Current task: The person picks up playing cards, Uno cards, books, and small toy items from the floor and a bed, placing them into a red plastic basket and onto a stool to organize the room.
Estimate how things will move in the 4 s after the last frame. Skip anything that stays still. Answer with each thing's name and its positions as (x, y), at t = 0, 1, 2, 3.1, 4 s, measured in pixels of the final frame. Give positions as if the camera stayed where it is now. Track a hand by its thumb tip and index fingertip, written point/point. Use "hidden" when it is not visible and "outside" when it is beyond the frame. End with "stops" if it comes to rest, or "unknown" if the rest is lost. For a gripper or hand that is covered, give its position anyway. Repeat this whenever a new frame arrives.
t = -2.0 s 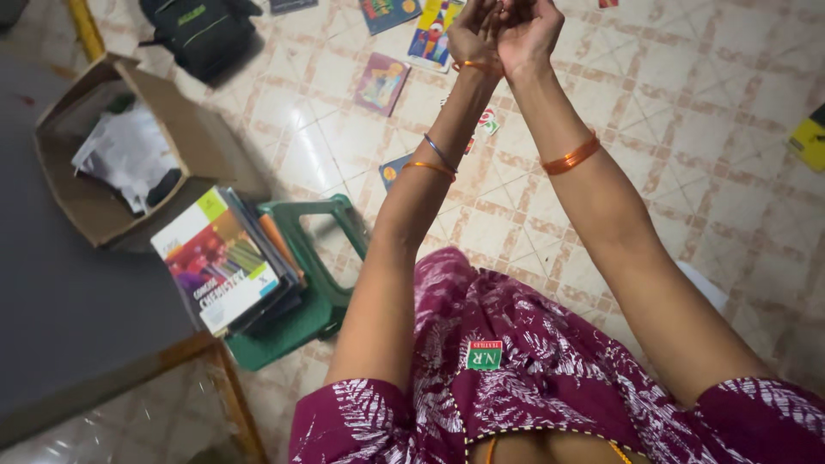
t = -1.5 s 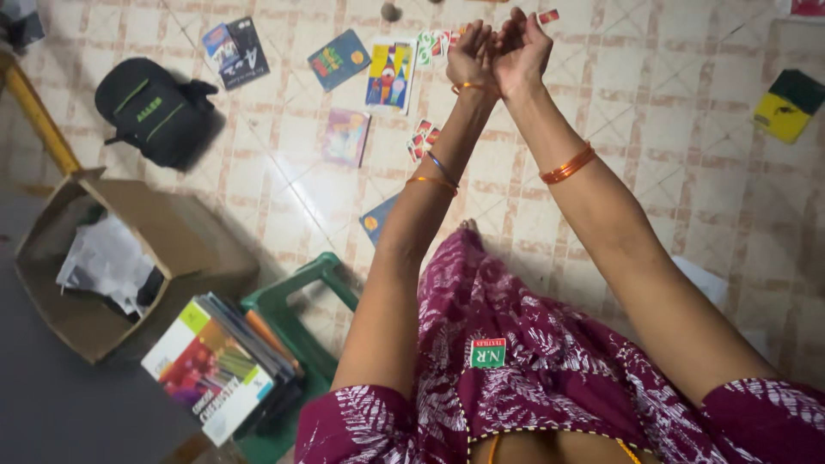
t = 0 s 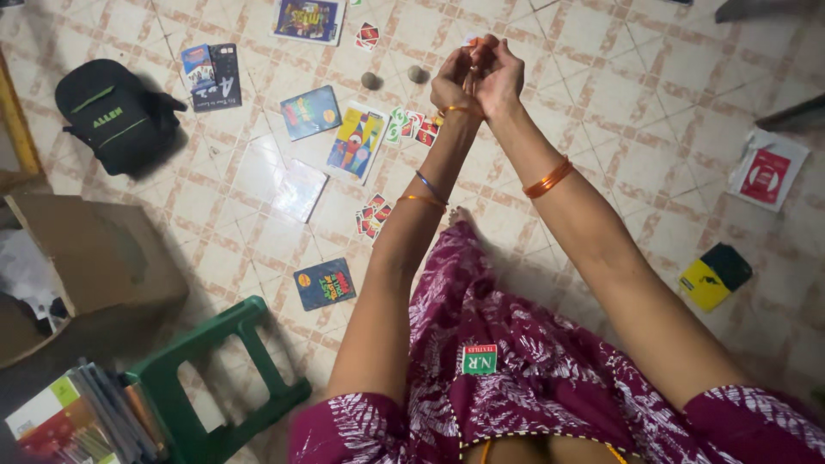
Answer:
yellow and purple toy with orange tip: hidden hidden hidden (451, 139) (439, 111)
left hand: (455, 59)/(463, 45) outside (425, 19)/(428, 13) (437, 125)/(434, 127) (433, 107)/(430, 109)
right hand: (504, 40)/(488, 42) outside outside (445, 132)/(450, 128) (441, 114)/(441, 106)

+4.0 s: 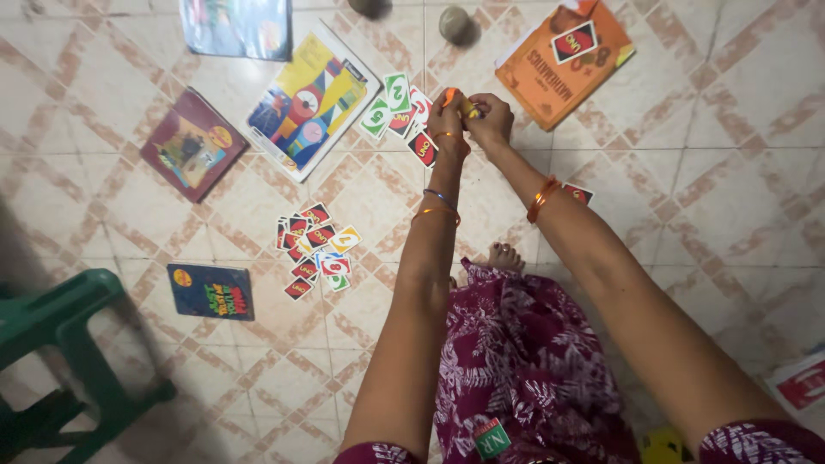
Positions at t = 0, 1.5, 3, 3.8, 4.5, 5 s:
yellow and purple toy with orange tip: (463, 106) outside hidden hidden hidden hidden
left hand: (457, 95)/(452, 89) outside unknown
right hand: (463, 117)/(471, 102) outside unknown

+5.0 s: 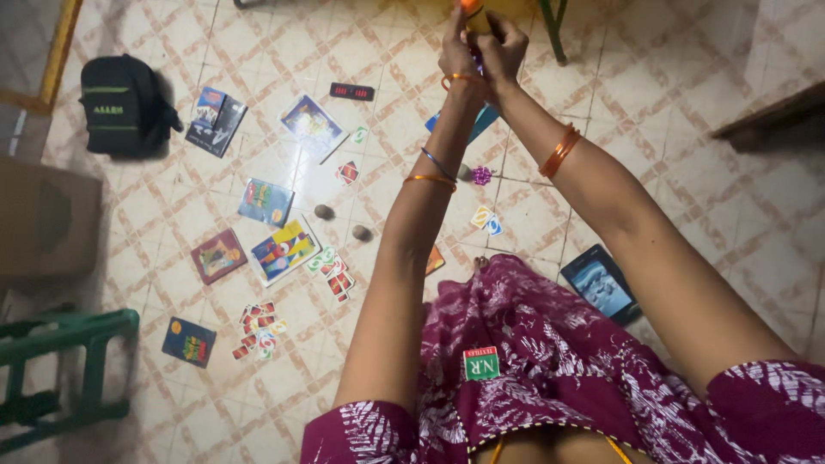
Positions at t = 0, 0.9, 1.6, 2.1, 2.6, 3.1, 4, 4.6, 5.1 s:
yellow and purple toy with orange tip: (476, 19) outside outside outside outside outside outside hidden hidden
left hand: (456, 9)/(470, 25) outside outside outside outside outside outside outside outside
right hand: (474, 32)/(476, 21) outside outside outside outside outside outside outside outside

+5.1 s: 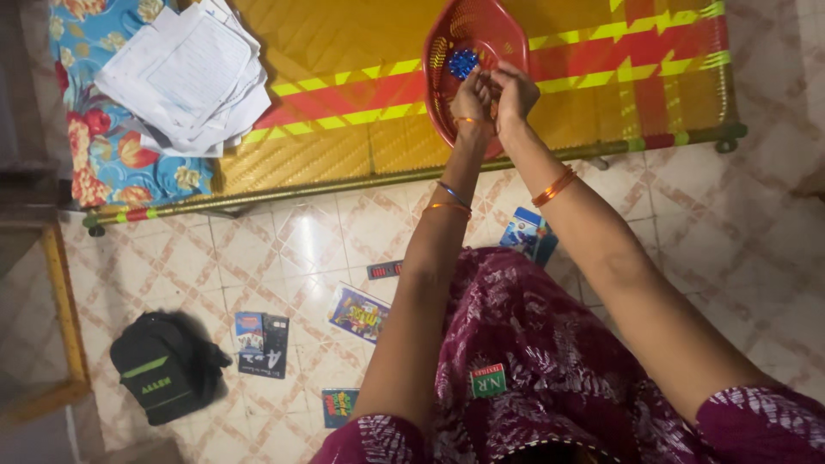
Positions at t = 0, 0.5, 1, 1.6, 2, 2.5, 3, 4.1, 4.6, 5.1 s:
left hand: (474, 61)/(480, 59) (484, 97)/(492, 86) (442, 139)/(450, 127) (379, 224)/(387, 212) (357, 285)/(362, 271) (337, 344)/(343, 330) (357, 373)/(358, 360) outside unknown
right hand: (498, 74)/(500, 63) (518, 98)/(521, 87) (477, 129)/(476, 118) (417, 201)/(417, 205) (390, 263)/(398, 276) (369, 321)/(376, 329) (384, 344)/(391, 352) outside unknown

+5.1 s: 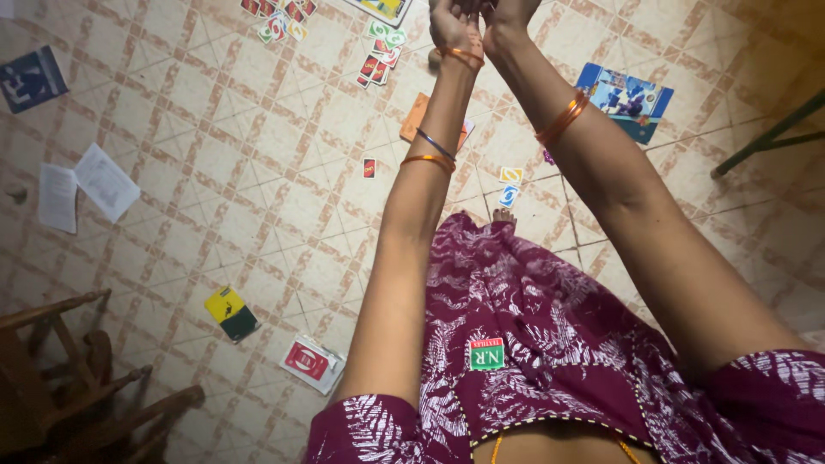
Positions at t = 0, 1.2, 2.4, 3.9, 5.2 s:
grey-green ball: (557, 133) (557, 133) hidden (562, 111) (736, 36)
left hand: outside outside (578, 77)/(586, 76) (562, 97)/(559, 103) (709, 4)/(703, 15)
right hand: outside outside (616, 86)/(603, 82) (566, 101)/(564, 100) (737, 22)/(723, 26)

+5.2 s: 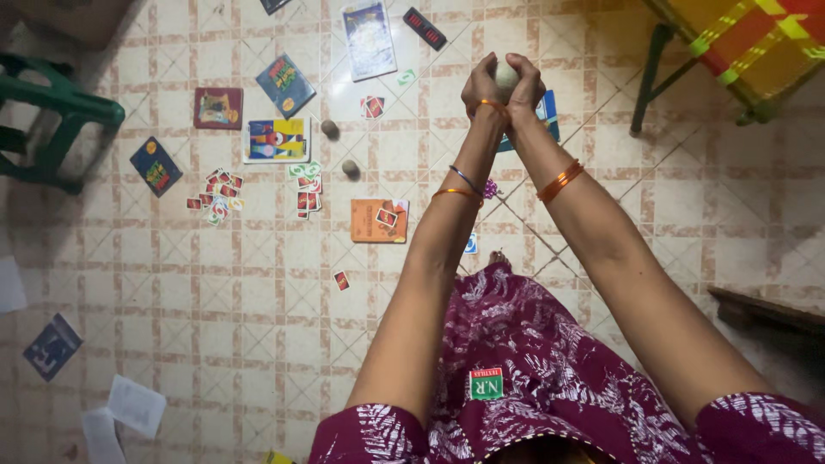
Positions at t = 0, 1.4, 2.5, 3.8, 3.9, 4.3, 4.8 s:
grey-green ball: (505, 77) outside outside outside outside outside hidden
left hand: (489, 54)/(495, 60) outside outside outside outside outside outside
right hand: (514, 57)/(509, 63) outside outside outside outside outside outside

